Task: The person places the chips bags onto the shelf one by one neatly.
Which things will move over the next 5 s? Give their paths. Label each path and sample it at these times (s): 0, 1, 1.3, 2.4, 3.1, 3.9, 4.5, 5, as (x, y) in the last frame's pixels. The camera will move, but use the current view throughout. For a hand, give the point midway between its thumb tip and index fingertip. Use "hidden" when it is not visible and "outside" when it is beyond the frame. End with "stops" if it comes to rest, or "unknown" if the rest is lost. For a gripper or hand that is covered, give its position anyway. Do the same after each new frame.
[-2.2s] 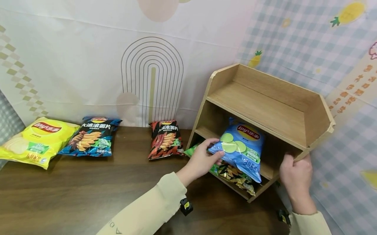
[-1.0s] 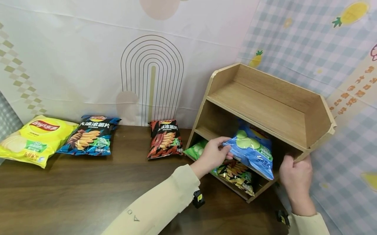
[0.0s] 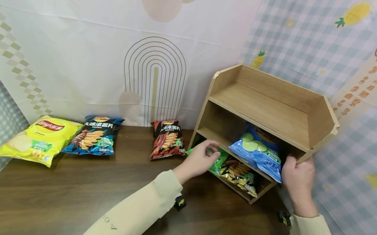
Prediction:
red and black chips bag: (167, 139) (168, 137) (168, 137) (161, 149) (155, 156) (158, 156) (148, 163) (147, 164)
left hand: (221, 149) (168, 145) (163, 148) (146, 163) (145, 156) (150, 154) (144, 163) (139, 159)

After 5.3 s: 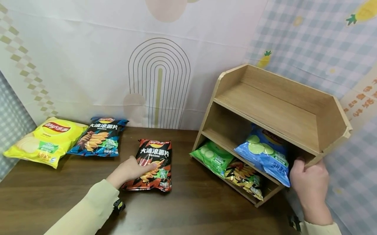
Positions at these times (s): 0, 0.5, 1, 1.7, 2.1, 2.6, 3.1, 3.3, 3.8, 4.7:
red and black chips bag: (151, 166) (150, 166) (152, 165) (162, 161) (171, 164) (189, 167) (211, 165) (219, 159) (225, 144) (220, 141)
left hand: (145, 161) (147, 166) (151, 165) (157, 161) (166, 162) (182, 162) (203, 160) (211, 155) (218, 142) (202, 143)

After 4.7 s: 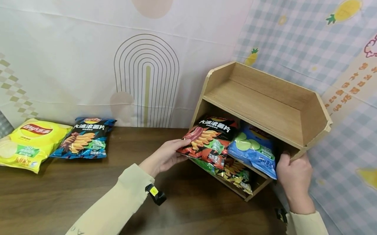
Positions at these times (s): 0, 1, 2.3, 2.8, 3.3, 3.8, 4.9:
red and black chips bag: (210, 139) (208, 135) (214, 128) stops
left hand: (192, 141) (200, 139) (209, 138) (196, 144) (152, 147) (117, 145) (96, 140)

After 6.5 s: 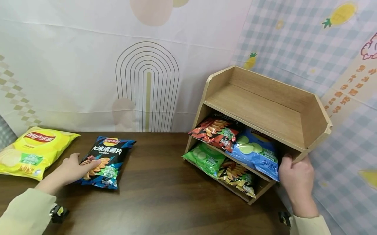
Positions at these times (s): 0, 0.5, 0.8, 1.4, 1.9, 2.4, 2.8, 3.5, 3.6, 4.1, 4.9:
dark blue and black chips bag: (104, 162) (105, 162) (104, 165) (104, 165) (106, 173) (109, 171) (115, 168) (150, 164) (156, 164) (180, 156) (206, 141)
left hand: (89, 156) (90, 162) (93, 164) (94, 164) (96, 173) (98, 170) (108, 166) (143, 161) (148, 160) (168, 151) (194, 142)

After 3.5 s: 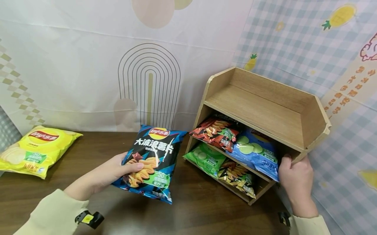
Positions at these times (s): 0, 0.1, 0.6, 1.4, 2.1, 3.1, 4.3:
dark blue and black chips bag: (151, 163) (157, 162) (179, 153) (205, 139) (233, 124) (242, 111) (272, 117)
left hand: (144, 159) (149, 158) (169, 150) (194, 141) (221, 127) (218, 107) (246, 115)

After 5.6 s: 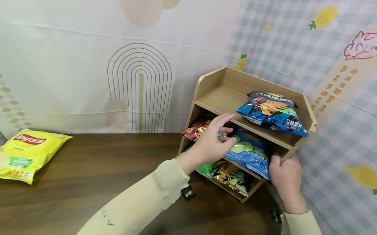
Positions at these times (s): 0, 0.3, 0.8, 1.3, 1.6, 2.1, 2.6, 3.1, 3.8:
yellow chips bag: (25, 154) (25, 154) (25, 154) (25, 154) (25, 154) (25, 154) (20, 154) (21, 152) (35, 158)
left hand: (236, 128) (198, 150) (148, 162) (120, 163) (99, 158) (63, 150) (46, 151) (34, 163) (50, 167)

